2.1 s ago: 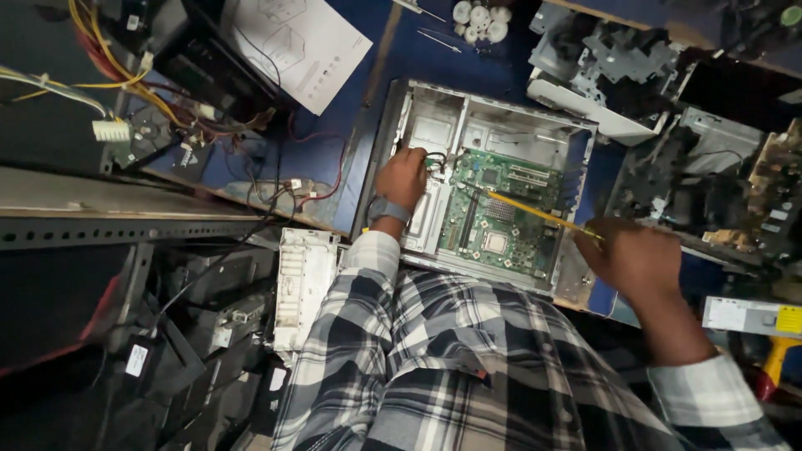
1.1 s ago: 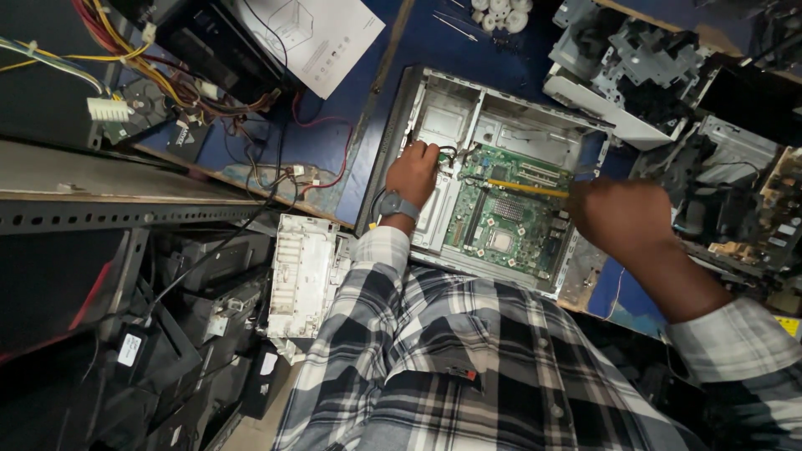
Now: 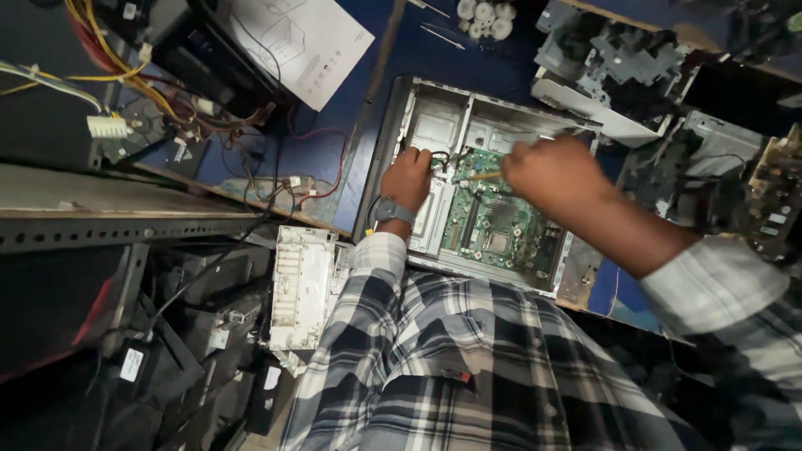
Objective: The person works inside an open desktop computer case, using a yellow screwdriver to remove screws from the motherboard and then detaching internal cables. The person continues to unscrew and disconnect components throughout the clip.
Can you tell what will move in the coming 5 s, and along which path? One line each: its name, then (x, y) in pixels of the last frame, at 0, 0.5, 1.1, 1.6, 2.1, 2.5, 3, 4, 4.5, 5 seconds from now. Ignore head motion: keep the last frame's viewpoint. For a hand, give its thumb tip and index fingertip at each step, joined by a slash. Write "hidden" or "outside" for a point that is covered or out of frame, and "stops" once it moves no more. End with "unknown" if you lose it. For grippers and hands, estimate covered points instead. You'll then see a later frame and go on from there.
yellow screwdriver: (491, 175) (465, 160) (464, 159) (463, 158) (468, 158) (466, 159) (458, 160) (461, 159) (473, 151) (479, 144)
black cable with yellow connector: (439, 155) (439, 154) (439, 154) (440, 154) (440, 153) (441, 155) (442, 144) (396, 173) stops
left hand: (430, 170)/(426, 162) (430, 169)/(427, 161) (430, 170)/(427, 162) (427, 166)/(428, 161) (428, 168)/(426, 161) (438, 165)/(431, 161) (445, 147)/(440, 146) (459, 172)/(466, 164) (476, 164)/(475, 159) (477, 164)/(478, 156)
right hand: (527, 175)/(527, 173) (493, 144)/(491, 145) (491, 147)/(494, 150) (493, 149)/(499, 153) (503, 153)/(507, 157) (498, 152)/(502, 153) (490, 165)/(489, 165) (475, 170)/(472, 148) (475, 149)/(493, 138) (476, 156)/(491, 133)

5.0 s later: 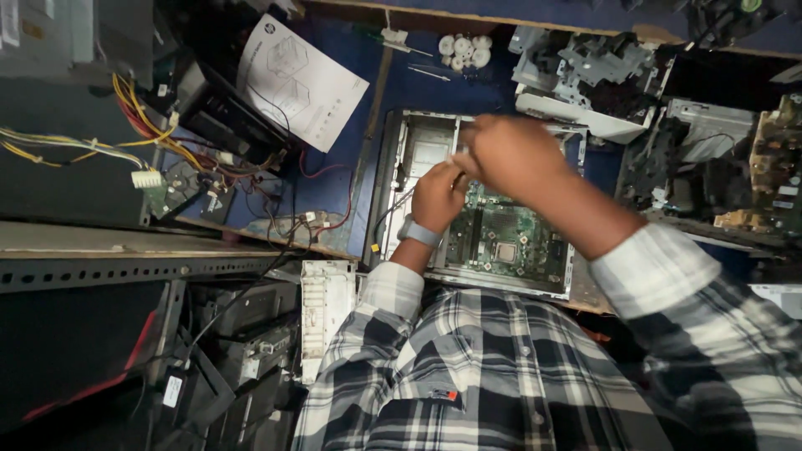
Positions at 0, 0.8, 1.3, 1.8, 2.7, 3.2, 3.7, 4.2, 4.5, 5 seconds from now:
yellow screwdriver: (461, 155) (465, 164) (527, 193) (535, 285) (539, 279) (558, 284) (577, 304) (567, 310) (568, 318) (581, 321)
left hand: (467, 175)/(467, 168) (470, 174)/(471, 164) (499, 195)/(503, 182) (501, 277)/(505, 268) (504, 295)/(507, 285) (527, 301)/(530, 289) (574, 309)/(579, 293) (571, 325)/(566, 317) (565, 333)/(571, 324) (563, 342)/(569, 335)
right hand: (453, 163)/(466, 142) (478, 168)/(480, 154) (542, 211)/(558, 197) (593, 316)/(590, 314) (599, 295)/(601, 287) (604, 293)/(605, 287) (583, 312)/(587, 299) (565, 319)/(564, 314) (566, 325)/(567, 319) (600, 332)/(602, 338)

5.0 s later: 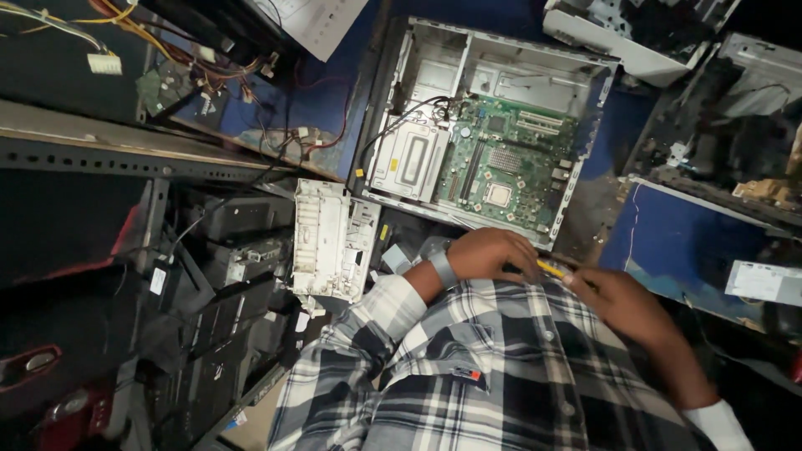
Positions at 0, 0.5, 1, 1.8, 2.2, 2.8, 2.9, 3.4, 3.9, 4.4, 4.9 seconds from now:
yellow screwdriver: (554, 271) (556, 243) (554, 233) (533, 234) (525, 234) (516, 238) (518, 236) (539, 232) (547, 219) (530, 181) (579, 194)
left hand: (524, 287)/(532, 281) (509, 269)/(523, 267) (460, 178)/(465, 175) (444, 172)/(454, 166) (441, 168)/(452, 164) (435, 159)/(447, 154) (435, 160)/(446, 156) (454, 160)/(467, 157) (463, 159)/(474, 151) (436, 140)/(440, 132) outside
right hand: (569, 283)/(572, 289) (580, 270)/(589, 280) (577, 275)/(583, 274) (564, 275)/(562, 273) (559, 273)/(551, 279) (557, 302)/(554, 280) (564, 300)/(558, 272) (587, 292)/(588, 270) (592, 270)/(593, 259) (584, 231)/(580, 225) (615, 255)/(609, 248)

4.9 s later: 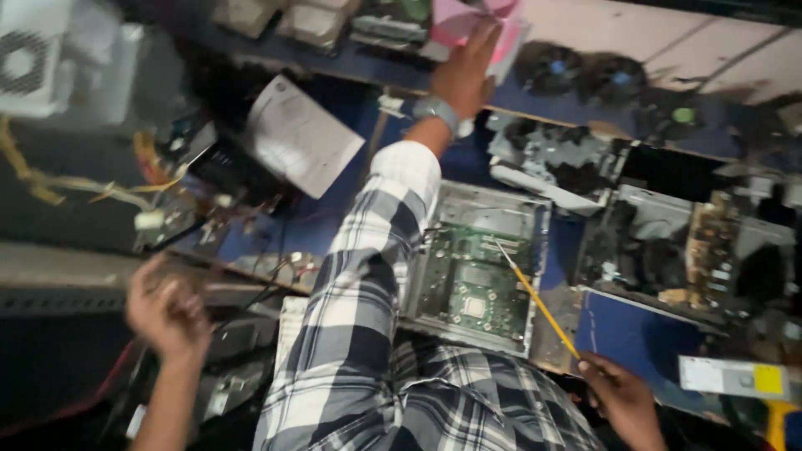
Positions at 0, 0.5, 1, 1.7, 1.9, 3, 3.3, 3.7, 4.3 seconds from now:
yellow screwdriver: (545, 311) (555, 319) (536, 284) (520, 279) (532, 280) (598, 345) (595, 360) (562, 351) (554, 369)
pink plastic basket with circuit boards: (474, 25) (488, 21) (300, 246) (224, 413) (223, 416) outside outside outside hidden
left hand: (497, 75)/(504, 14) (486, 46)/(496, 15) (345, 297)/(344, 284) (286, 408)/(270, 413) (286, 416)/(266, 422) (461, 344)/(461, 334) (456, 323)/(457, 309) (455, 320)/(456, 305) (455, 328)/(449, 321)
right hand: (586, 367)/(580, 360) (591, 374)/(583, 366) (585, 332)/(579, 327) (575, 308)/(569, 303) (587, 312)/(583, 313) (663, 393)/(662, 376) (662, 399)/(645, 373) (635, 392)/(605, 369) (595, 412)/(592, 393)

